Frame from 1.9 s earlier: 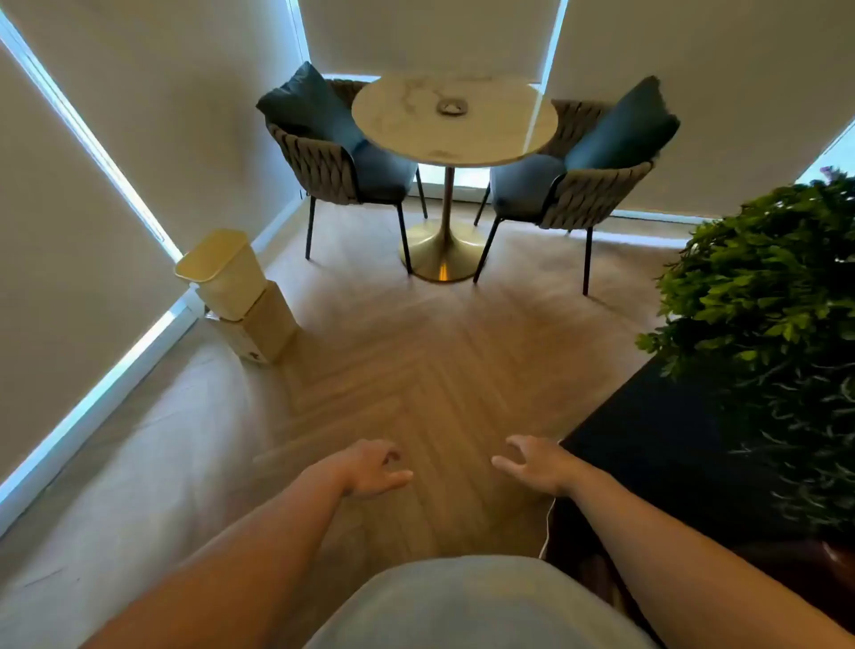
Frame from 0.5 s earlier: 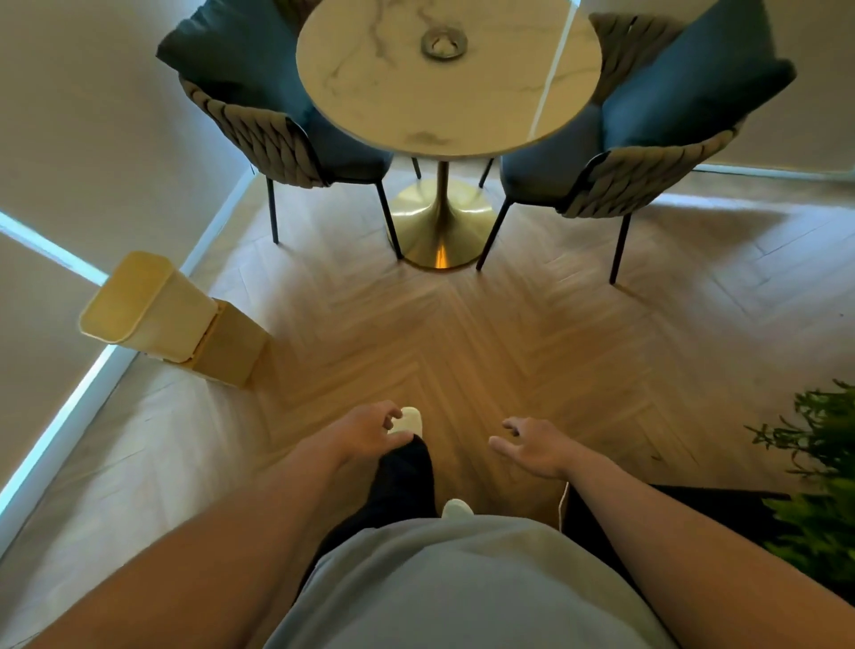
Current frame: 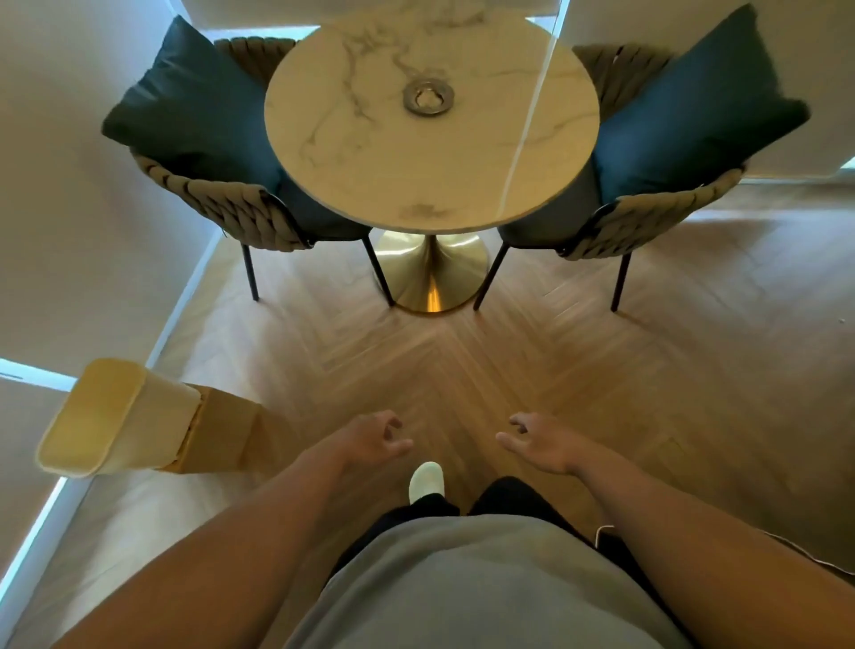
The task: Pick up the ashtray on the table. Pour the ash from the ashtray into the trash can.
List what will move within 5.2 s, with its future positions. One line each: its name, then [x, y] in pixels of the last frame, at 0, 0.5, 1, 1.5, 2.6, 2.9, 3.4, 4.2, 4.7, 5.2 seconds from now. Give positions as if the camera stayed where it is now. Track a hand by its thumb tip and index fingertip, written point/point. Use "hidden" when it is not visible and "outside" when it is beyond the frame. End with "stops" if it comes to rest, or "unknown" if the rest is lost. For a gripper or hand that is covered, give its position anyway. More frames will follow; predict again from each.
round metal ashtray: [429, 96] [429, 96] [429, 96] [429, 96] [429, 92] [428, 95] [428, 95] [402, 39] [410, 44] [434, 87]
left hand: [412, 444]/[400, 425] [410, 344]/[401, 335] [450, 237]/[435, 238] [435, 167]/[425, 172] [430, 85]/[405, 82] [436, 90]/[416, 77] [432, 99]/[413, 73] [401, 55]/outside [410, 56]/[387, 8] [461, 99]/[399, 56]
right hand: [495, 433]/[510, 415] [480, 341]/[493, 333] [496, 237]/[505, 238] [468, 158]/[479, 169] [454, 88]/[452, 94] [452, 92]/[448, 94] [452, 90]/[446, 93] [432, 31]/[427, 36] [438, 26]/[433, 37] [456, 57]/[457, 72]

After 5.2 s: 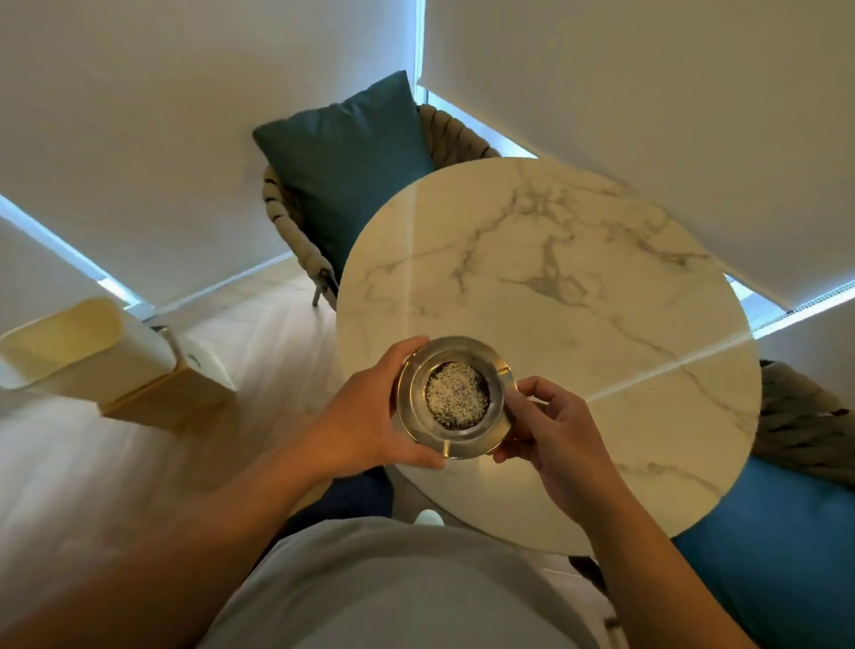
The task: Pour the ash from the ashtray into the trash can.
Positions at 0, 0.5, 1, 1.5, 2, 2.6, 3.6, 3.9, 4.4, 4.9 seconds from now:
round metal ashtray: [456, 397] [269, 405] outside outside outside outside [29, 325] [26, 316] [23, 326] [30, 327]
left hand: [447, 468]/[437, 340] [313, 472]/[262, 356] [49, 428]/outside outside outside outside [38, 384]/outside stops
right hand: [507, 391]/[495, 406] [350, 378]/[346, 395] [102, 345]/[107, 359] outside/[0, 294] outside outside [84, 322]/[81, 325] [81, 314]/[78, 316] [89, 339]/[75, 331] [93, 342]/[81, 333]

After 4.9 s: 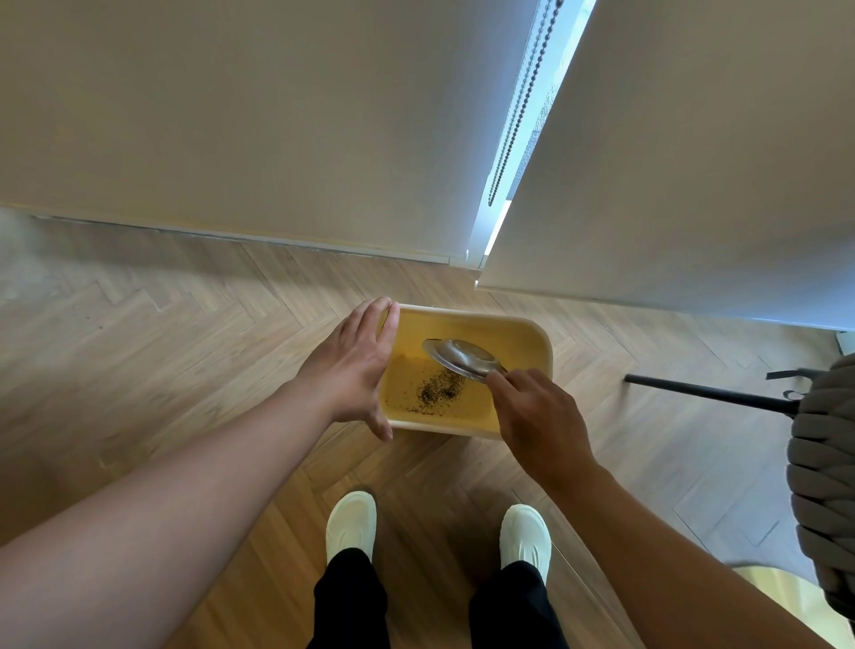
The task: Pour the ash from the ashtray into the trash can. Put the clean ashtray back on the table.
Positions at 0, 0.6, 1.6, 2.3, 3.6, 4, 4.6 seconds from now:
round metal ashtray: [464, 359] [484, 352] [457, 364] outside hidden hidden hidden
left hand: [400, 434]/[397, 294] [418, 432]/[404, 301] [407, 354]/[417, 319] outside/[461, 584] unknown
right hand: [496, 404]/[493, 382] [519, 372]/[516, 367] [503, 374]/[511, 327] outside unknown

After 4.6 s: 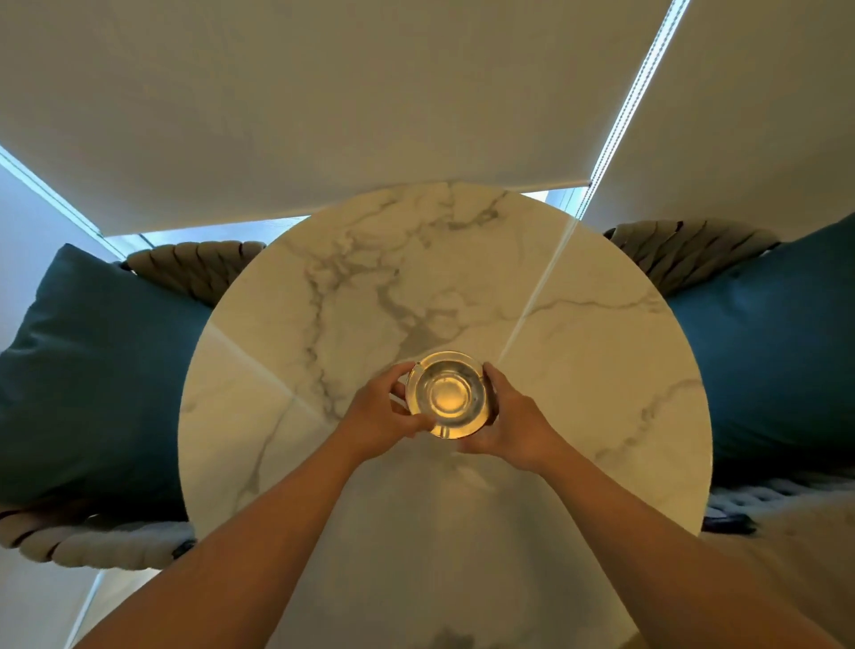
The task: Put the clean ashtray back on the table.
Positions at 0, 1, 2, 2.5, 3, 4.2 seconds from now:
round metal ashtray: [449, 395] [439, 365] stops
left hand: [432, 426]/[421, 368] [446, 405]/[414, 340] [444, 409]/[404, 358] [447, 406]/[403, 346] [450, 406]/[415, 342] [451, 403]/[406, 359]
right hand: [454, 451]/[468, 371] [451, 398]/[467, 332] [454, 404]/[460, 339] [448, 400]/[465, 331] [453, 396]/[467, 333] [461, 394]/[460, 335]

